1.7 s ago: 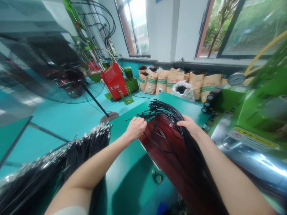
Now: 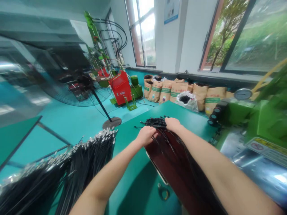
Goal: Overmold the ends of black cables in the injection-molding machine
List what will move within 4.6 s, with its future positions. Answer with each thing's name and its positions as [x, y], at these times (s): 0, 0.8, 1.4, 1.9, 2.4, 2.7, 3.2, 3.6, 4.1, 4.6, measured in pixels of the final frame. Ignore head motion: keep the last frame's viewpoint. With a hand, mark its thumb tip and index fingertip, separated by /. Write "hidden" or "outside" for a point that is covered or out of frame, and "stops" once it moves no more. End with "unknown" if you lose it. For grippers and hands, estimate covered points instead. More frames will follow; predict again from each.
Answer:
large bundle of black cables: [191, 161] [186, 158] [194, 168] [199, 166] [190, 165] [195, 180] outside outside outside outside
small bunch of black cables with molded ends: hidden hidden hidden hidden hidden hidden [234, 182] [234, 182] [268, 192] [271, 196]
left hand: [158, 134]/[154, 135] [151, 98]/[148, 102] [146, 130]/[153, 125] [162, 140]/[169, 133] unknown
right hand: [168, 125]/[166, 123] [162, 127]/[163, 121] [167, 131]/[171, 121] [173, 125]/[171, 117] [169, 131]/[168, 123] [172, 146]/[173, 132] [200, 188]/[195, 168] outside unknown

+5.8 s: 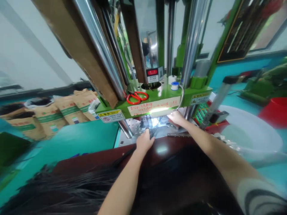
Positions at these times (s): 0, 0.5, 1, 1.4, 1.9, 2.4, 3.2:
metal fixture bar: hidden hidden hidden [153, 131] [153, 134] [152, 137] [159, 141]
small bunch of black cables with molded ends: [150, 135] [151, 135] [157, 138] [155, 151] [155, 160] [154, 164] [64, 151]
left hand: [153, 137]/[149, 133] [153, 136]/[150, 133] [153, 133]/[162, 130] [160, 149]/[162, 156] [162, 176]/[162, 186] [161, 183]/[162, 197] outside/[18, 164]

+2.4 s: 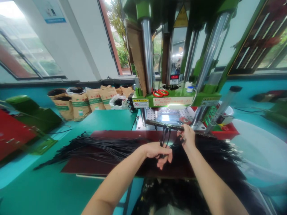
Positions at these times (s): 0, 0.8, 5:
metal fixture bar: [166, 125] [171, 131] [161, 137]
small bunch of black cables with molded ends: [164, 146] [109, 119] [74, 142]
left hand: [172, 149]/[170, 160] [93, 107]/[99, 114] [69, 137]/[66, 136]

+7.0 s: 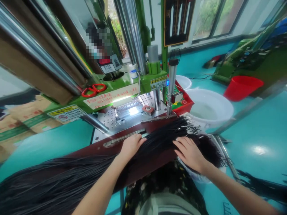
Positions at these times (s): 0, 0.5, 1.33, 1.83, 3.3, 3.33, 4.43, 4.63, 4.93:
small bunch of black cables with metal plugs: hidden [140, 135] [148, 143] [170, 145] [167, 146] [168, 146] [135, 149] [123, 152] [124, 154]
left hand: [145, 140]/[140, 142] [138, 135]/[134, 136] [140, 157]/[139, 154] [181, 163]/[179, 159] [172, 148]/[172, 148] [173, 149]/[173, 150] [135, 138]/[141, 142] [123, 139]/[128, 143] [124, 142]/[129, 144]
right hand: [177, 149]/[173, 142] [174, 139]/[171, 135] [171, 119]/[162, 111] [160, 149]/[152, 145] [173, 131]/[169, 126] [172, 133]/[166, 128] [131, 132]/[125, 132] [138, 131]/[134, 133] [139, 134]/[139, 134]

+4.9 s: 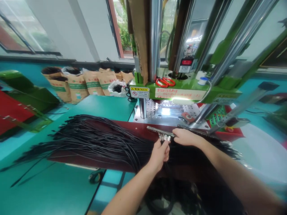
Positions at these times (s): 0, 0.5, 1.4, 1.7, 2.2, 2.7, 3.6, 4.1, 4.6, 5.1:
metal fixture bar: [163, 132] [190, 134] [193, 133] [189, 133] [187, 133] [188, 133] [187, 135] [186, 135] [182, 134] [183, 136]
small bunch of black cables with metal plugs: [164, 148] [183, 154] [185, 153] [186, 154] [184, 154] [184, 153] [182, 155] stops
left hand: [170, 138]/[169, 142] [193, 146]/[188, 149] [190, 141]/[187, 145] [196, 144]/[189, 148] [193, 144]/[188, 148] [191, 140]/[186, 144] [183, 133]/[183, 140] [184, 138]/[179, 141] [181, 136]/[177, 141] [178, 133]/[176, 141]
right hand: [176, 137]/[176, 138] [198, 140]/[192, 136] [200, 142]/[195, 136] [199, 143]/[193, 137] [197, 145]/[192, 137] [199, 144]/[193, 137] [197, 145]/[192, 139] [197, 145]/[191, 139] stops

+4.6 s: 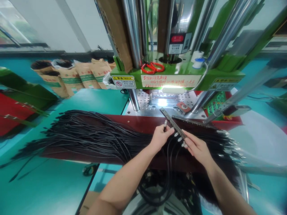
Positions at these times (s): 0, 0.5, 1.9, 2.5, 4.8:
metal fixture bar: [175, 125] [176, 127] [173, 128] [172, 130] [168, 98]
small bunch of black cables with metal plugs: [171, 146] [172, 147] [170, 148] [172, 149] [171, 114]
left hand: [173, 127]/[169, 133] [170, 125]/[168, 133] [164, 123]/[161, 132] [165, 124]/[160, 133] [158, 102]/[156, 98]

